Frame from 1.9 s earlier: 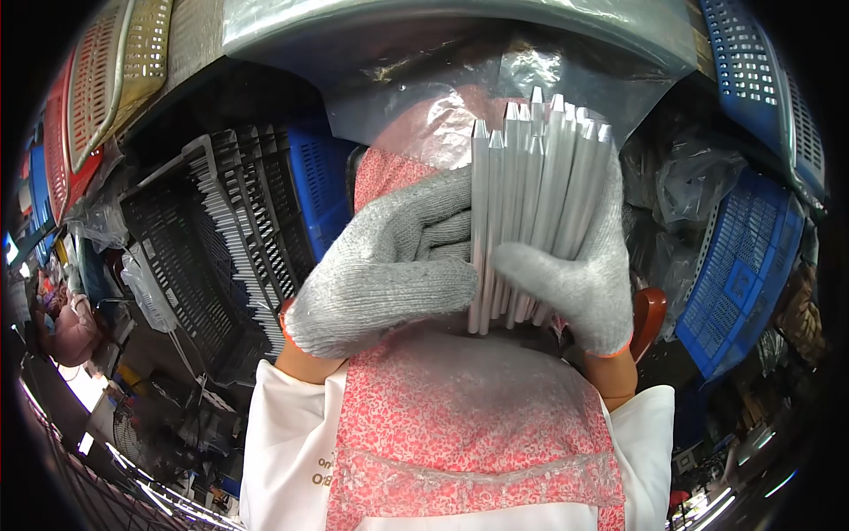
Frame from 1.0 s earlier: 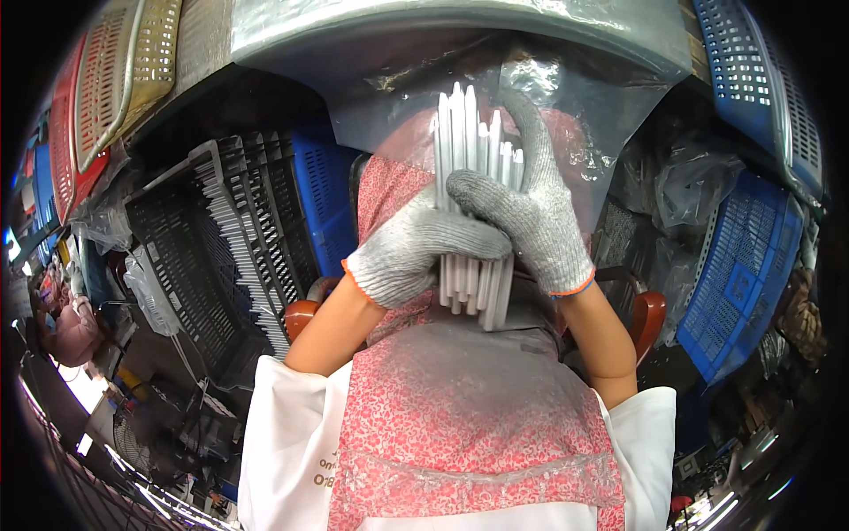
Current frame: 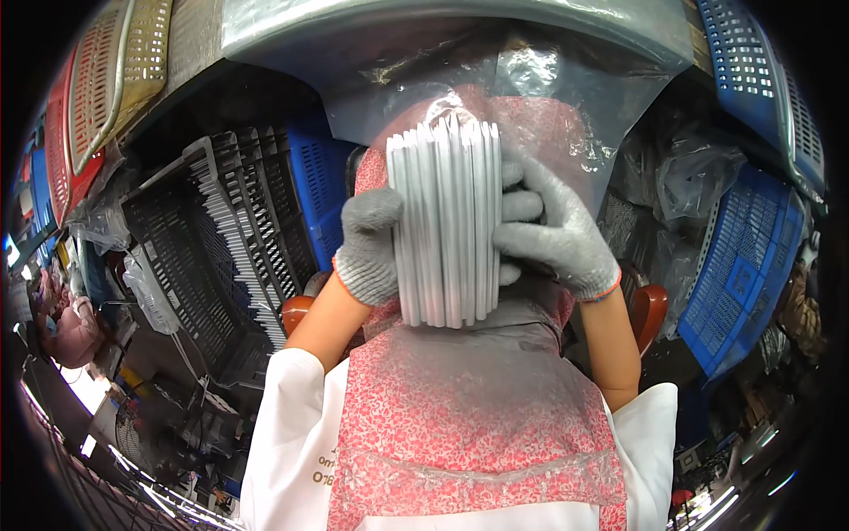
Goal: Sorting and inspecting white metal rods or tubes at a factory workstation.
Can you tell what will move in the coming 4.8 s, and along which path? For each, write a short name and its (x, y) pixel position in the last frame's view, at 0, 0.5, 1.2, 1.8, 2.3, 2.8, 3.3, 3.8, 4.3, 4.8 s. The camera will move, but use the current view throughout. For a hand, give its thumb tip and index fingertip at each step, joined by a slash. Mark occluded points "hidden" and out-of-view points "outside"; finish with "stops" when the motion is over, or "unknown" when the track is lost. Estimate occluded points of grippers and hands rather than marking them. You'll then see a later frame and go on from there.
bundle of silver-white metal tubes: (446, 223) (440, 206) (446, 202) (448, 199) (443, 195) (446, 196) (439, 195) (439, 197) stops
left hand: (382, 196)/(452, 168) (326, 198)/(387, 172) (317, 186)/(374, 156) (320, 188)/(381, 162) (313, 185)/(362, 158) (306, 191)/(365, 155) (283, 193)/(361, 153) (298, 195)/(349, 164) (308, 191)/(357, 167) (313, 195)/(363, 162)
right hand: (503, 237)/(490, 153) (494, 229)/(498, 131) (502, 196)/(498, 127) (502, 197)/(493, 135) (500, 193)/(483, 145) (482, 200)/(499, 136) (478, 208)/(509, 114) (499, 206)/(522, 105) (481, 216)/(530, 109) (470, 218)/(544, 96)

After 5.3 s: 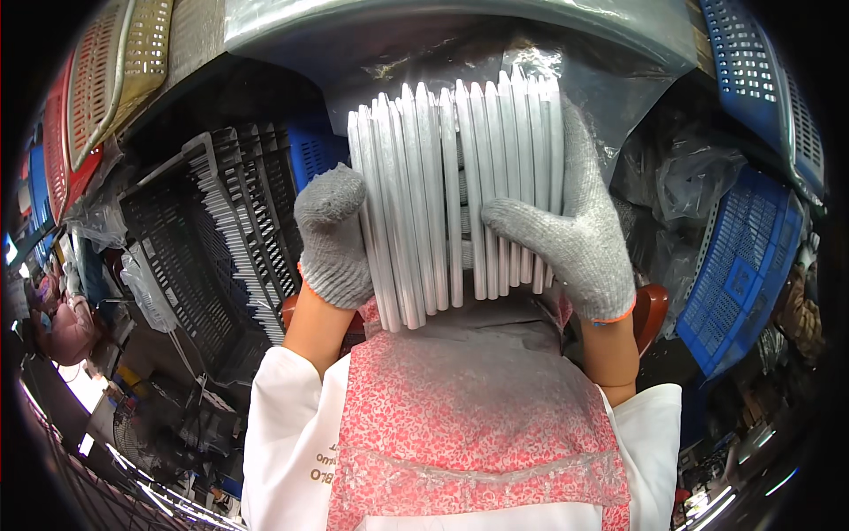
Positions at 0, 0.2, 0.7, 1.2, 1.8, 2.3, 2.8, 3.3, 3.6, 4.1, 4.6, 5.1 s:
bundle of silver-white metal tubes: (455, 196) (459, 196) (460, 197) (461, 197) (465, 196) (462, 197) (465, 196) (480, 196) (479, 196) (477, 197) (498, 192) (509, 193)
left hand: (335, 196)/(394, 158) (327, 209)/(391, 160) (346, 202)/(380, 169) (363, 195)/(396, 163) (374, 194)/(390, 165) (381, 208)/(388, 174) (363, 219)/(380, 177) (402, 235)/(401, 185) (440, 204)/(464, 194) (374, 215)/(398, 180) (390, 200)/(442, 167) (368, 220)/(471, 163)
right hand: (489, 213)/(552, 104) (490, 217)/(552, 106) (483, 213)/(568, 94) (482, 214)/(549, 105) (505, 209)/(543, 118) (468, 218)/(543, 109) (492, 214)/(546, 112) (484, 228)/(580, 97) (480, 227)/(562, 95) (486, 223)/(552, 105) (498, 213)/(557, 99) (500, 211)/(536, 108)

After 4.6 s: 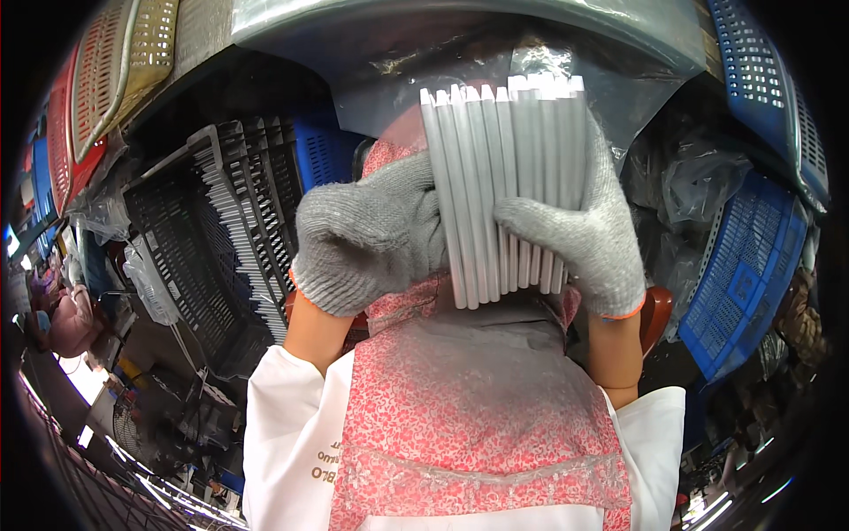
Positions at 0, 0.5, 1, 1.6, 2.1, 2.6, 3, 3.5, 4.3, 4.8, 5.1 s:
bundle of silver-white metal tubes: (507, 190) (519, 190) (520, 182) (491, 222) (488, 261) (446, 186) (445, 182) (460, 191) (456, 190) (461, 200) (467, 205)
left hand: (398, 195)/(451, 163) (377, 214)/(481, 159) (447, 221)/(494, 146) (511, 246)/(527, 225) (471, 262)/(530, 237) (328, 174)/(399, 149) (310, 180)/(385, 150) (329, 190)/(383, 161) (326, 191)/(379, 165) unknown
right hand: (507, 211)/(567, 98) (510, 208)/(546, 107) (496, 199)/(567, 104) (485, 141)/(514, 52) (532, 158)/(462, 152) (510, 210)/(492, 120) (526, 188)/(490, 119) (495, 204)/(496, 132) (510, 193)/(498, 135) (549, 135)/(531, 78) (550, 133)/(536, 94)

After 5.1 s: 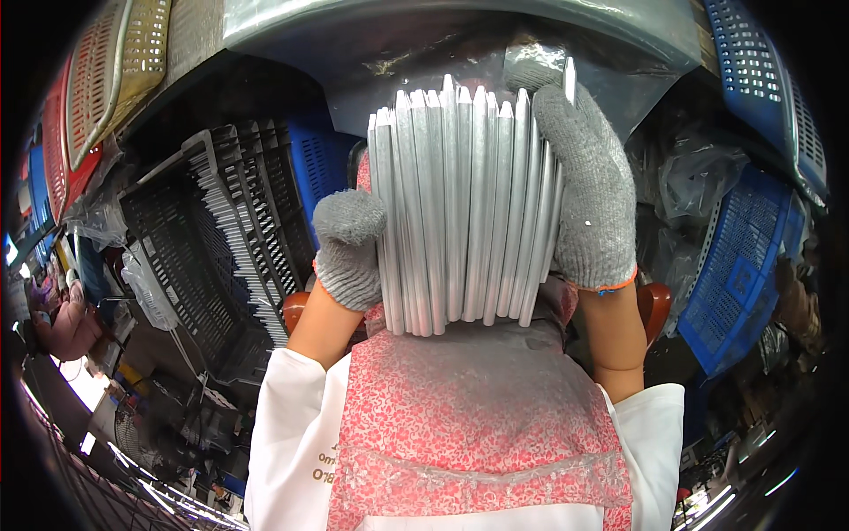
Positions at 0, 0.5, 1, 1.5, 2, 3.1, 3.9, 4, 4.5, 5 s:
right hand: (542, 131)/(529, 92) (548, 163)/(512, 131) (509, 198)/(501, 141) (513, 209)/(510, 135) (501, 216)/(541, 105) (503, 208)/(566, 99) (490, 222)/(566, 98) (486, 220)/(558, 101) (489, 210)/(559, 99) (504, 211)/(571, 95)

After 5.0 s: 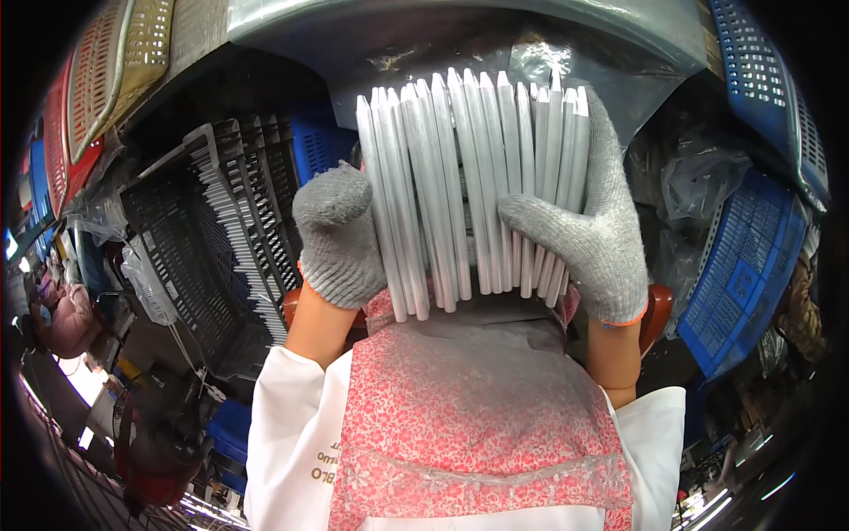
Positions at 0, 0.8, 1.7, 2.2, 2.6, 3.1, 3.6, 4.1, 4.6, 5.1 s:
bundle of silver-white metal tubes: (474, 191) (479, 191) (486, 187) (488, 184) (496, 184) (500, 187) (500, 183) (489, 227) (487, 244) (447, 191)
left hand: (331, 194)/(378, 161) (353, 221)/(404, 191) (371, 200)/(404, 178) (338, 213)/(383, 179) (345, 204)/(385, 174) (356, 189)/(473, 139) (437, 189)/(458, 140) (508, 250)/(523, 218) (460, 219)/(539, 213) (336, 166)/(395, 134)
right hand: (509, 209)/(578, 94) (493, 211)/(594, 81) (472, 220)/(593, 85) (488, 209)/(580, 80) (481, 206)/(597, 85) (483, 196)/(560, 89) (473, 180)/(557, 73) (473, 160)/(541, 75) (577, 125)/(485, 115) (518, 204)/(513, 132)

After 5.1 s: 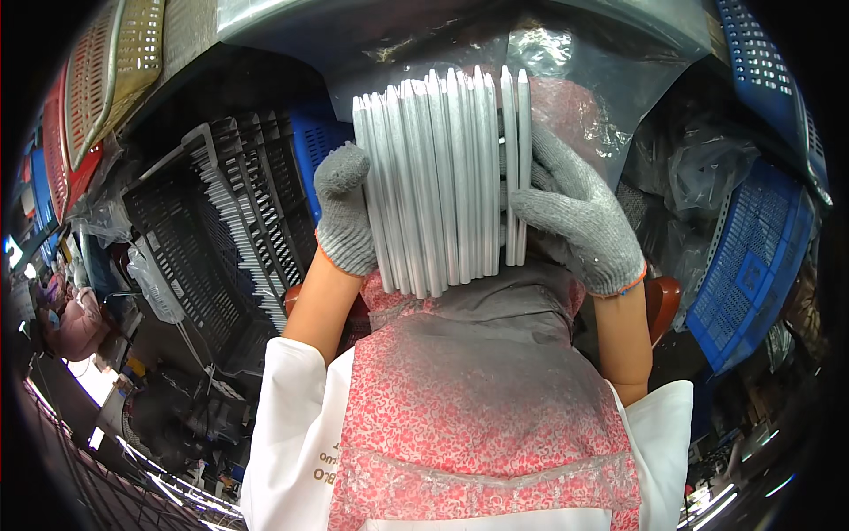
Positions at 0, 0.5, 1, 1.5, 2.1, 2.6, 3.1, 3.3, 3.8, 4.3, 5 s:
bundle of silver-white metal tubes: (444, 182) (444, 177) (444, 169) (443, 167) (445, 166) (447, 161) (445, 166) (451, 164) (460, 167) stops
left hand: (331, 160)/(391, 126) (318, 156)/(378, 121) (306, 154)/(370, 113) (321, 145)/(365, 120) (311, 148)/(361, 119) (268, 156)/(350, 112) (306, 155)/(348, 126) (261, 166)/(340, 119) (259, 165)/(364, 118) (283, 153)/(388, 121) (263, 153)/(392, 108)
right hand: (517, 194)/(513, 120) (498, 198)/(509, 121) (512, 185)/(499, 133) (488, 192)/(486, 137) (500, 183)/(528, 93) (499, 191)/(536, 81) (485, 199)/(543, 87) (512, 188)/(546, 92) (503, 199)/(562, 89) (450, 221)/(555, 56) (466, 202)/(575, 49)

